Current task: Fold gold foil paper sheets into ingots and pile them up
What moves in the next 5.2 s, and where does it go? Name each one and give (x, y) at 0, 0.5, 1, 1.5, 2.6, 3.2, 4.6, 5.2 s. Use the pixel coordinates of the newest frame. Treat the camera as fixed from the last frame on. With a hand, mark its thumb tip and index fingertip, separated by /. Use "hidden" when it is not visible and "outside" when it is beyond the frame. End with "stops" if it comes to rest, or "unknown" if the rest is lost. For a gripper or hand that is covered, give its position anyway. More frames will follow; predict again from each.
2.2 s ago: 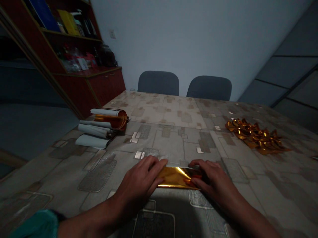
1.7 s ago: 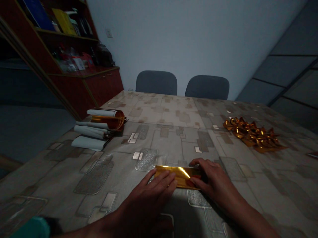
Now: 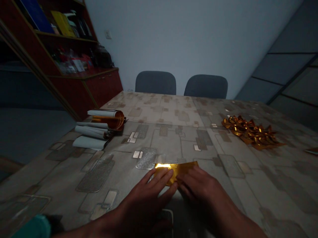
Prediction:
gold foil paper sheet: (177, 173) (178, 174) (178, 175) (177, 175) (171, 168) (167, 169) (174, 187) (174, 186)
left hand: (165, 222)/(179, 186) (163, 221)/(178, 186) (151, 217)/(169, 186) (140, 214)/(158, 187) (163, 186)/(162, 181) (161, 177)/(159, 180) (161, 188)/(160, 193) (159, 183)/(161, 182)
right hand: (184, 185)/(177, 187) (189, 201)/(177, 188) (195, 201)/(184, 187) (200, 203)/(194, 188) (164, 181)/(169, 180) (167, 175)/(169, 180) (176, 202)/(173, 207) (174, 192)/(174, 203)

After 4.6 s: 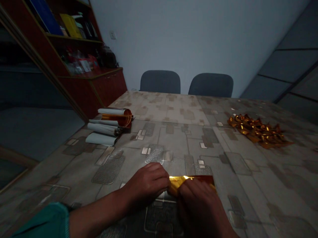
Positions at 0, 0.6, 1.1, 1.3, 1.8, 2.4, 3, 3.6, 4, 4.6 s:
gold foil paper sheet: (181, 182) (181, 181) (180, 181) (178, 182) (177, 182) (177, 182) (177, 183) (190, 185) (190, 186) (184, 181)
left hand: (169, 182)/(168, 187) (167, 178)/(168, 177) (167, 175)/(169, 177) (166, 175)/(169, 175) (166, 203)/(179, 194) (165, 208)/(178, 191) (167, 211)/(181, 193) (167, 210)/(180, 197) (166, 207)/(185, 200) (165, 206)/(187, 198)
right hand: (184, 196)/(181, 200) (182, 187)/(182, 197) (181, 183)/(181, 185) (183, 181)/(184, 192) (183, 182)/(184, 192) (184, 181)/(183, 192) (187, 184)/(181, 189) (188, 208)/(180, 202) (194, 205)/(183, 201) (188, 192)/(178, 178)

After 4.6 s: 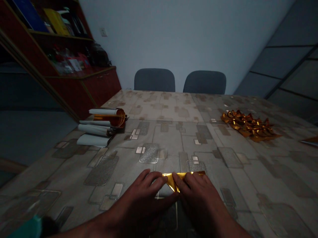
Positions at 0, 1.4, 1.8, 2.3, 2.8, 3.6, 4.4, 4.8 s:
gold foil paper sheet: (179, 178) (176, 186) (178, 190) (179, 186) (181, 181) (179, 180) (165, 186) (168, 188)
left hand: (160, 203)/(181, 194) (171, 187)/(173, 164) (170, 186)/(172, 171) (168, 175)/(168, 178) (173, 181)/(169, 171) (168, 175)/(164, 173) (165, 172)/(164, 166) (164, 170)/(166, 173)
right hand: (184, 188)/(173, 175) (179, 179)/(173, 171) (178, 179)/(175, 179) (177, 178)/(175, 179) (173, 167)/(178, 167) (175, 160)/(178, 161) (168, 180)/(166, 180) (172, 176)/(164, 168)

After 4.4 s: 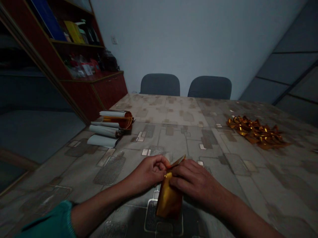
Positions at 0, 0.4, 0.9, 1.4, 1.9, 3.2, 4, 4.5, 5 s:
gold foil paper sheet: (170, 190) (173, 192) (168, 188) (175, 172) (174, 171) (175, 170) (175, 170) (179, 168) (179, 168)
left hand: (170, 175)/(169, 170) (169, 174)/(171, 177) (169, 176)/(171, 181) (168, 184)/(167, 185) (166, 181)/(162, 182) (167, 177)/(174, 176) (163, 185)/(177, 182) (157, 188)/(174, 182) (151, 189)/(171, 182)
right hand: (173, 184)/(171, 184) (177, 180)/(169, 171) (176, 190)/(176, 190) (180, 182)/(180, 182) (179, 173)/(181, 178) (181, 173)/(180, 176) (181, 176)/(180, 178) (190, 195)/(177, 178) (196, 200)/(180, 181)

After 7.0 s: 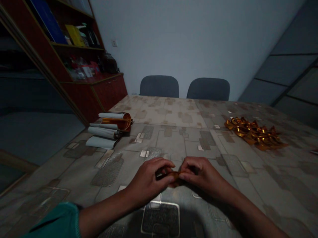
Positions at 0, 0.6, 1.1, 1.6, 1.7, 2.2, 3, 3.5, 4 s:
gold foil paper sheet: (175, 178) (173, 177) (172, 179) (173, 171) (176, 164) (181, 160) (176, 171) (177, 181) (175, 187)
left hand: (170, 176)/(175, 172) (170, 169)/(169, 176) (171, 167)/(167, 171) (168, 158)/(169, 160) (164, 154)/(172, 158) (173, 170)/(173, 175) (166, 172)/(166, 173) (166, 177)/(165, 184) (160, 190)/(167, 193)
right hand: (179, 175)/(184, 179) (186, 170)/(183, 172) (184, 164)/(183, 173) (171, 182)/(167, 175) (175, 174)/(171, 170) (174, 174)/(171, 171) (189, 167)/(187, 171) (189, 178)/(190, 187) (184, 194)/(184, 196)

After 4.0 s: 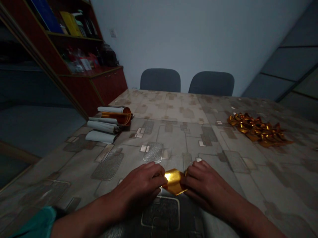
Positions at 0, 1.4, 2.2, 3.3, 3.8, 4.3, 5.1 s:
left hand: (160, 184)/(167, 187) (160, 189)/(176, 185) (162, 195)/(176, 183) (156, 193)/(178, 184) (155, 197)/(177, 183) (156, 195)/(170, 184) (170, 174)/(170, 168)
right hand: (184, 188)/(184, 191) (183, 178)/(182, 181) (181, 177)/(182, 180) (185, 185)/(177, 180) (190, 211)/(177, 182) (184, 208)/(176, 180) (183, 177)/(178, 181)

